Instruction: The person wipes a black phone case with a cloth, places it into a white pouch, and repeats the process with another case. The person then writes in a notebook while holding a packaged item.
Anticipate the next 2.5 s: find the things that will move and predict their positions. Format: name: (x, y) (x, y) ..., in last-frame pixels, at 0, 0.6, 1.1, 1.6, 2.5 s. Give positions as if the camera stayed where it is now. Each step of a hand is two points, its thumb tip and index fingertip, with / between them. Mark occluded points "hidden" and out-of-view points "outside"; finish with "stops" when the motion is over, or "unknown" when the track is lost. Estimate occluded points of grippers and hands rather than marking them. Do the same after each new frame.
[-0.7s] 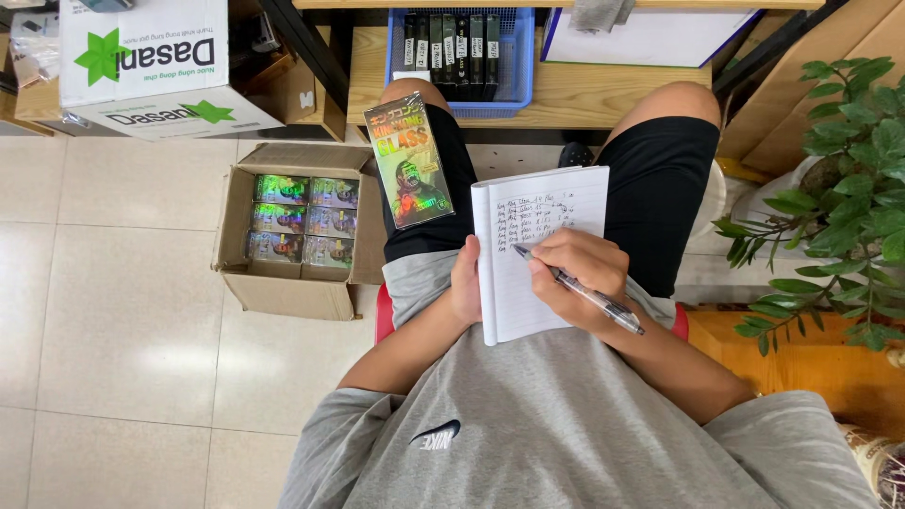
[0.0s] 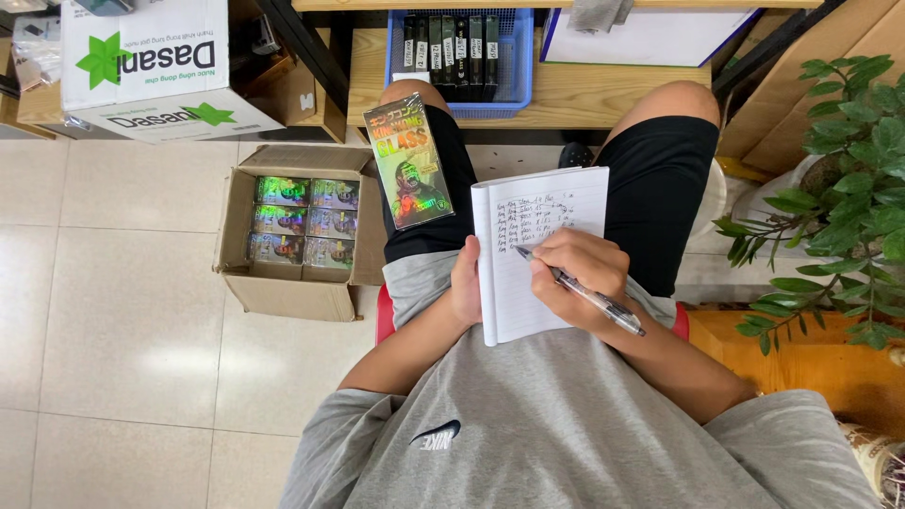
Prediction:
right hand: (529, 252)/(535, 266) (532, 250)/(543, 265) (542, 251)/(550, 266) stops

